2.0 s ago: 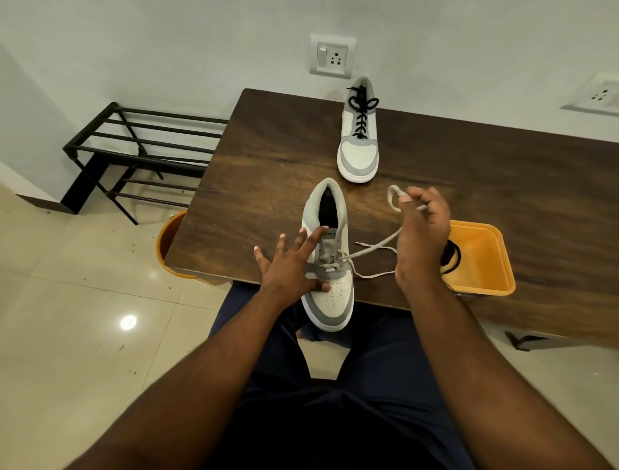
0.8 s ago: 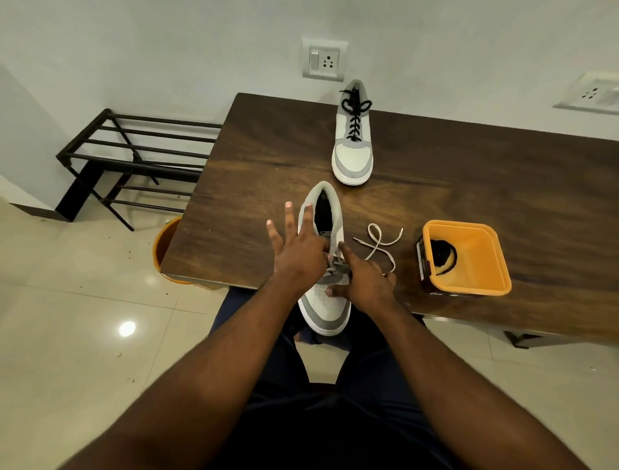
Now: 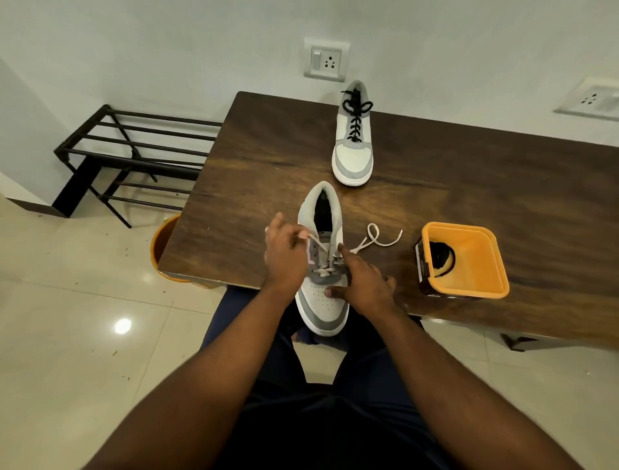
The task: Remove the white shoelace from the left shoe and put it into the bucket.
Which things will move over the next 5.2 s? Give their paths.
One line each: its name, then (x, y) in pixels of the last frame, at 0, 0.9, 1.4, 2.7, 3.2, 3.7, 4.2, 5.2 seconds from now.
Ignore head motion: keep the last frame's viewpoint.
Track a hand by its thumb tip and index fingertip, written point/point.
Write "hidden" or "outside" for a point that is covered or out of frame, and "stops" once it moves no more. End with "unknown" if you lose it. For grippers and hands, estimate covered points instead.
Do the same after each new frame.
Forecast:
white shoelace: (334, 254) (356, 252) (309, 268) (331, 270) (337, 268) (334, 267) (337, 266) (347, 267)
left hand: (302, 232)/(310, 231) (321, 256)/(328, 246) (215, 240)/(215, 244) (337, 293)/(332, 236) stops
right hand: (324, 288)/(341, 241) (324, 289)/(341, 240) (325, 288)/(341, 242) (339, 263)/(340, 264) (348, 269)/(348, 274) (336, 270)/(339, 275) (333, 266)/(340, 274) (355, 261)/(354, 254)

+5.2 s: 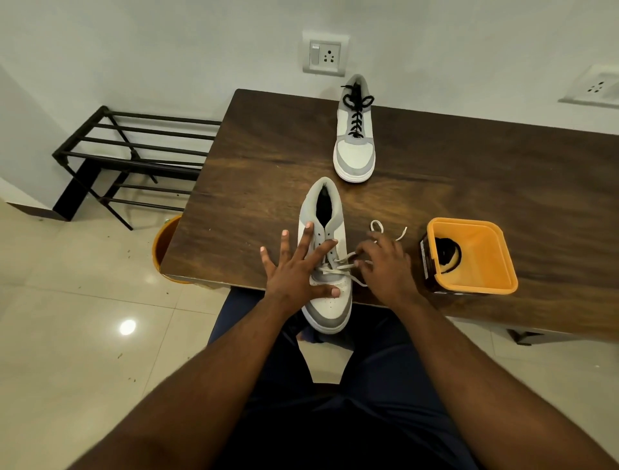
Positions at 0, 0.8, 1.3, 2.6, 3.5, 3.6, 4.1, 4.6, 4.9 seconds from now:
white shoelace: (352, 266) (358, 257) (364, 252) (328, 287) (323, 279) (323, 280) (311, 284) (295, 294) (313, 264)
left hand: (340, 292)/(335, 237) (339, 292)/(334, 237) (340, 291)/(334, 235) (305, 248)/(293, 264) (316, 271)/(310, 275) (313, 270)/(310, 275) (308, 247)/(300, 255) (277, 252)/(277, 261) (300, 245)/(304, 248)
right hand: (359, 260)/(358, 253) (370, 253)/(370, 238) (386, 246)/(385, 243) (321, 281)/(339, 245) (319, 282)/(337, 245) (318, 282)/(338, 245) (317, 283)/(336, 246) (324, 278)/(335, 254) (334, 258)/(336, 256)

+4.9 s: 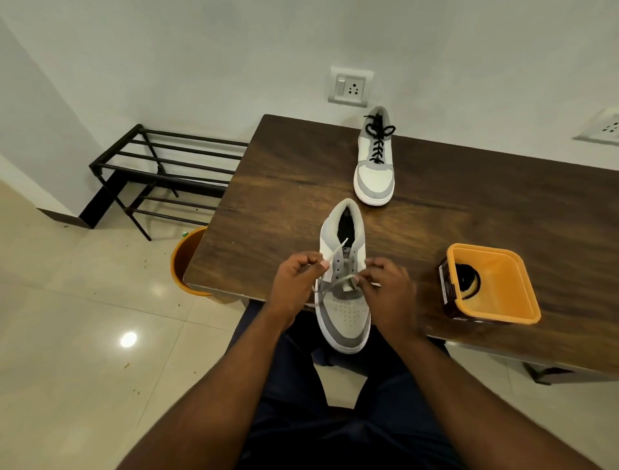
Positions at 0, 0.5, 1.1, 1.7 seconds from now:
white shoelace: (335, 281) (306, 193) (164, 188) (180, 228)
left hand: (324, 261)/(327, 264) (304, 176)/(300, 172) (141, 175)/(139, 166) (168, 234)/(160, 223)
right hand: (355, 277)/(357, 275) (319, 162)/(311, 153) (193, 187)/(197, 188) (181, 212)/(176, 203)

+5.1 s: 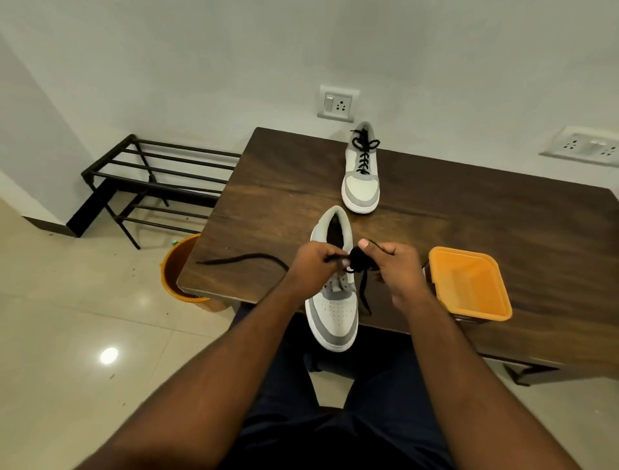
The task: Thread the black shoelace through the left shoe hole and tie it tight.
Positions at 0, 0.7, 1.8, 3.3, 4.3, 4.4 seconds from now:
black shoelace: (358, 260) (341, 275) (328, 276) (293, 310) (276, 288) (275, 288)
left hand: (342, 264)/(348, 258) (288, 250)/(292, 218) (318, 227)/(332, 229) (270, 287)/(280, 276) (339, 286)/(340, 283) (338, 286)/(340, 284)
right hand: (360, 242)/(359, 254) (365, 255)/(363, 259) (345, 273)/(341, 271) (373, 288)/(364, 282) (351, 289)/(349, 288) (349, 289)/(348, 287)

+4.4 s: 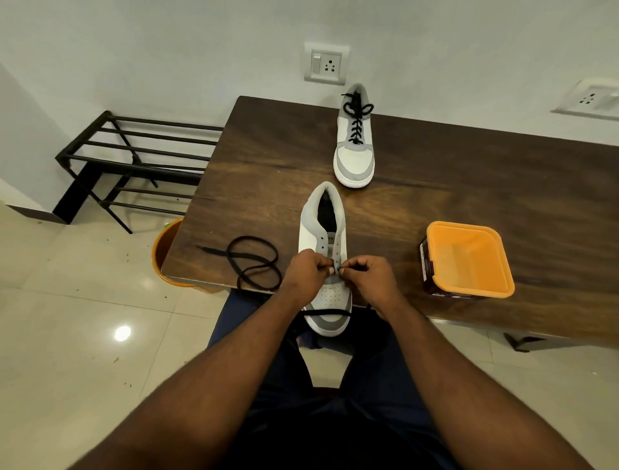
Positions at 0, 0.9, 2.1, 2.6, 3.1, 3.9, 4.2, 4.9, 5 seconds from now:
black shoelace: (263, 273) (263, 266) (267, 262) (314, 214) (319, 217) (315, 248) (307, 252) (306, 275) (303, 277)
left hand: (330, 269)/(332, 265) (283, 253)/(296, 257) (324, 249)/(316, 264) (293, 72)/(273, 64) (324, 206)/(307, 220) (295, 263)/(288, 276) (263, 225)/(253, 211) (295, 265)/(304, 261) (285, 260)/(292, 251)
right hand: (341, 272)/(339, 269) (326, 265)/(341, 276) (334, 268)/(340, 275) (331, 269)/(342, 273) (333, 268)/(339, 272) (336, 268)/(341, 276) (332, 268)/(339, 275) (306, 273)/(304, 275) (314, 268)/(312, 272)

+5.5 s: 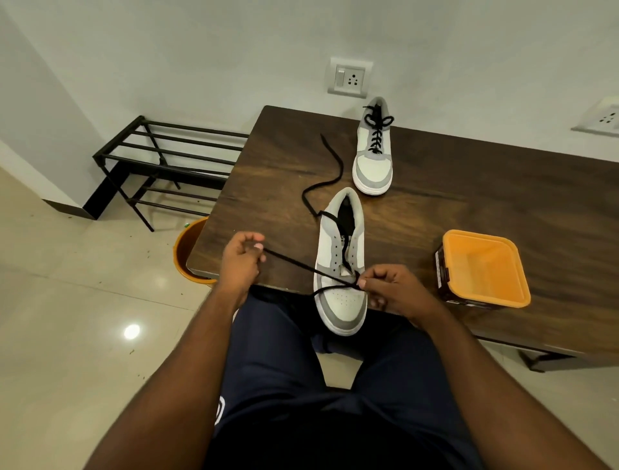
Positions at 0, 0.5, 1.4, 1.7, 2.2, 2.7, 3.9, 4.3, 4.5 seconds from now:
black shoelace: (334, 276) (340, 271) (336, 252) (338, 252) (339, 251) (338, 251) (346, 237) (338, 229) (346, 211)
left hand: (257, 246)/(263, 239) (330, 277)/(335, 278) (323, 262)/(327, 264) (326, 271)/(326, 279) (323, 271)/(323, 282) (330, 274)/(341, 237) (359, 276)/(334, 231) (363, 282)/(330, 225) (356, 280)/(330, 224)
right hand: (359, 283)/(358, 288) (354, 271)/(355, 269) (346, 262)/(343, 259) (344, 267)/(336, 264) (344, 270)/(336, 265) (342, 272)/(339, 277) (362, 193)/(350, 170) (345, 252)/(345, 251) (359, 171)/(361, 165)

